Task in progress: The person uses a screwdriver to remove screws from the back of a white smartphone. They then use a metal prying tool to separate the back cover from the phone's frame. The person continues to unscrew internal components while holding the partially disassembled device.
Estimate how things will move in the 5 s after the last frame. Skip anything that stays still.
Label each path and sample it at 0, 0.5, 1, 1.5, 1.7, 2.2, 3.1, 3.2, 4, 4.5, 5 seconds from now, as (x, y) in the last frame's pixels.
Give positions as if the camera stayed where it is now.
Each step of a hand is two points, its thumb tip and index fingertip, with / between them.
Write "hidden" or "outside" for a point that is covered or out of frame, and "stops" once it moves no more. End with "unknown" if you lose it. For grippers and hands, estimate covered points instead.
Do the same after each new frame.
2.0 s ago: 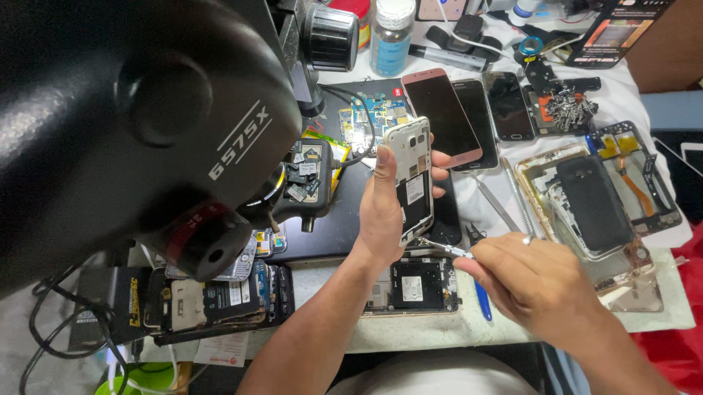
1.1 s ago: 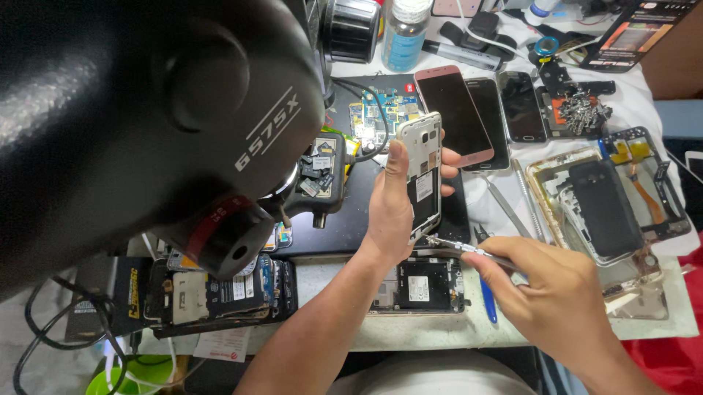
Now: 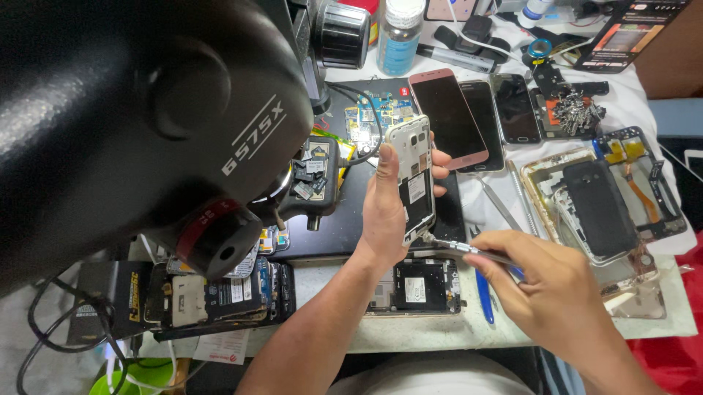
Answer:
silver precision screwdriver: (475, 251) (477, 248) (473, 249) (477, 251) (478, 250) (479, 245) (486, 238) (490, 238) (485, 248) (465, 260) (467, 261)
right hand: (476, 262)/(479, 248) (474, 263)/(485, 241) (478, 258)/(485, 249) (473, 263)/(479, 245) (477, 261)/(479, 241) (485, 257)/(485, 239) (491, 242)/(486, 231) (493, 242)/(489, 230) (486, 257)/(493, 245) (466, 269)/(473, 256) (468, 267)/(474, 254)

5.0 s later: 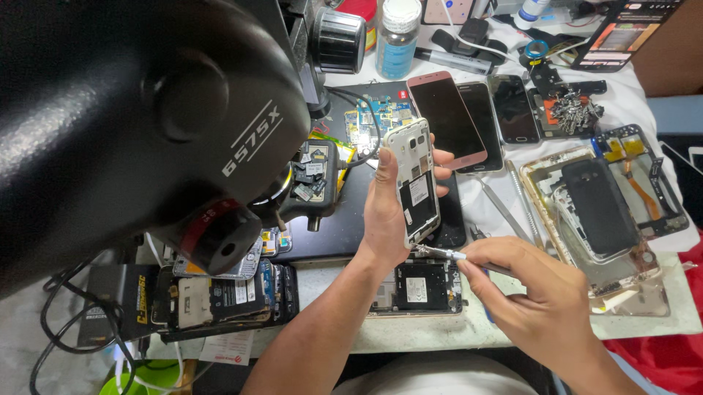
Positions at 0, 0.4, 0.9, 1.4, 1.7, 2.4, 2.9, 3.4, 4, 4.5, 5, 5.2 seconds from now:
white smartphone with open back: (414, 183) (414, 183) (411, 184) (411, 184) (411, 183) (410, 183) (411, 183) (410, 183) (413, 183) (434, 194) stops
silver precision screwdriver: (467, 260) (467, 259) (463, 262) (459, 258) (460, 258) (459, 256) (461, 257) (459, 256) (477, 252) (550, 199) stops
left hand: (381, 152)/(431, 137) (380, 152)/(430, 138) (379, 151)/(430, 141) (379, 153)/(427, 140) (377, 153)/(425, 141) (377, 152)/(425, 139) (378, 150)/(425, 138) (377, 153)/(425, 138) (378, 151)/(428, 141) (428, 172)/(469, 165) (430, 178)/(469, 157) (429, 178)/(469, 161)
right hand: (468, 266)/(474, 253) (466, 267)/(471, 252) (457, 273)/(465, 261) (461, 276)/(472, 257) (458, 274)/(462, 252) (466, 271)/(460, 247) (466, 272)/(464, 246) (465, 273)/(463, 244) (488, 266)/(482, 248) (546, 206)/(556, 193) (544, 199)/(550, 189) (543, 198)/(551, 189)

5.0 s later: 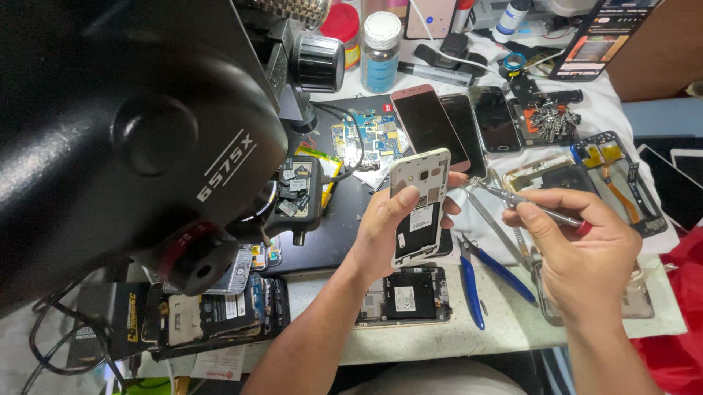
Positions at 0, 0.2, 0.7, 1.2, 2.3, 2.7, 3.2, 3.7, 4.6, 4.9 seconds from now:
silver precision screwdriver: (527, 205) (528, 206) (528, 207) (524, 210) (532, 216) (471, 224) (456, 221) (458, 222) (460, 222) (466, 221)
left hand: (412, 190)/(451, 167) (411, 190)/(452, 171) (405, 185)/(454, 176) (416, 193)/(449, 173) (377, 171)/(443, 154) (380, 161)/(441, 161) (385, 163)/(434, 146) (390, 162)/(432, 140) (394, 164)/(433, 140) (398, 167)/(435, 141)
right hand: (525, 207)/(530, 197) (524, 205)/(531, 197) (524, 208)/(530, 197) (519, 213)/(527, 200) (526, 217)/(536, 202) (472, 235)/(481, 220) (455, 233)/(466, 218) (459, 230)/(470, 217) (460, 229)/(470, 216) (467, 217)/(478, 212)

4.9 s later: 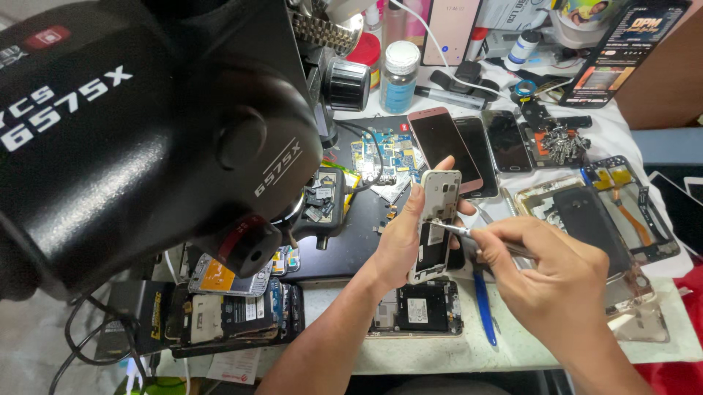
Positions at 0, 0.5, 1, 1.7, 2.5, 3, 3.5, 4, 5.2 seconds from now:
silver precision screwdriver: (479, 237) (480, 238) (475, 239) (484, 242) (689, 181) (637, 95) (638, 91) (695, 151) (458, 220)
left hand: (414, 183)/(449, 161) (414, 183)/(450, 161) (414, 185)/(450, 164) (416, 185)/(453, 165) (412, 187)/(449, 170) (410, 187)/(446, 173) (412, 188)/(447, 173) (411, 187)/(451, 172) (399, 172)/(440, 155)
right hand: (480, 233)/(490, 228) (476, 242)/(485, 229) (473, 247)/(482, 233) (474, 244)/(484, 233) outside (596, 93)/(606, 80) (585, 88)/(606, 86) outside/(702, 47) (464, 228)/(469, 213)

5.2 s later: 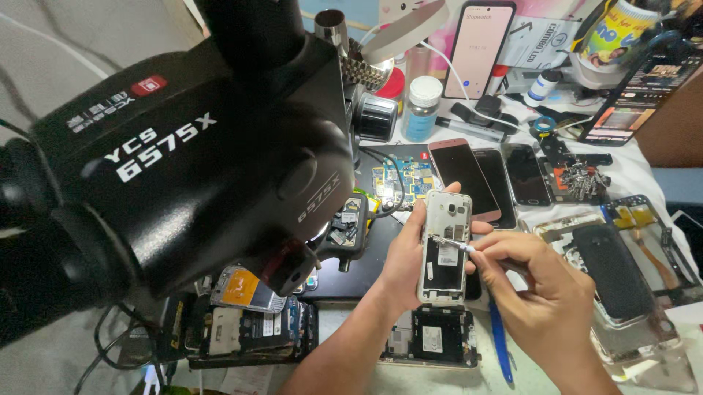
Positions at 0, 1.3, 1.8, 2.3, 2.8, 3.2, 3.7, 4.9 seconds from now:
left hand: (419, 200)/(458, 185) (416, 204)/(462, 188) (411, 200)/(467, 189) (415, 202)/(470, 192) (422, 204)/(470, 190) (423, 209)/(467, 193) (414, 202)/(475, 195) (405, 200)/(477, 192)
right hand: (482, 259)/(487, 245) (478, 253)/(484, 238) (481, 269)/(477, 256) (482, 266)/(485, 254) (480, 264)/(484, 247) (477, 263)/(481, 246) (485, 272)/(485, 256) (483, 268)/(486, 256)

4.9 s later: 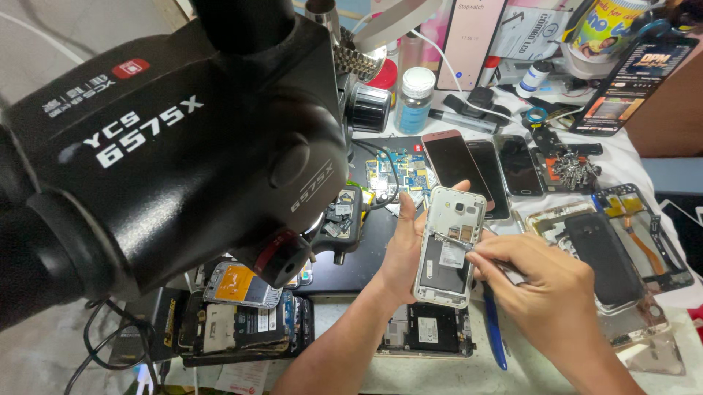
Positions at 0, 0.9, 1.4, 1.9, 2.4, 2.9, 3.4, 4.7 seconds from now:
silver precision screwdriver: (479, 252) (461, 246) (470, 240) (498, 263) (481, 257) (495, 256) (482, 257) (493, 259)
left hand: (398, 192)/(470, 182) (427, 200)/(461, 184) (431, 202)/(466, 188) (424, 200)/(462, 186) (428, 199)/(464, 185) (434, 204)/(468, 188) (429, 202)/(465, 188) (434, 205)/(466, 189)
right hand: (477, 258)/(480, 246) (448, 243)/(442, 231) (449, 247)/(452, 236) (492, 268)/(489, 248) (484, 275)/(478, 258) (489, 257)/(489, 247) (486, 268)/(481, 249) (487, 257)/(485, 231)

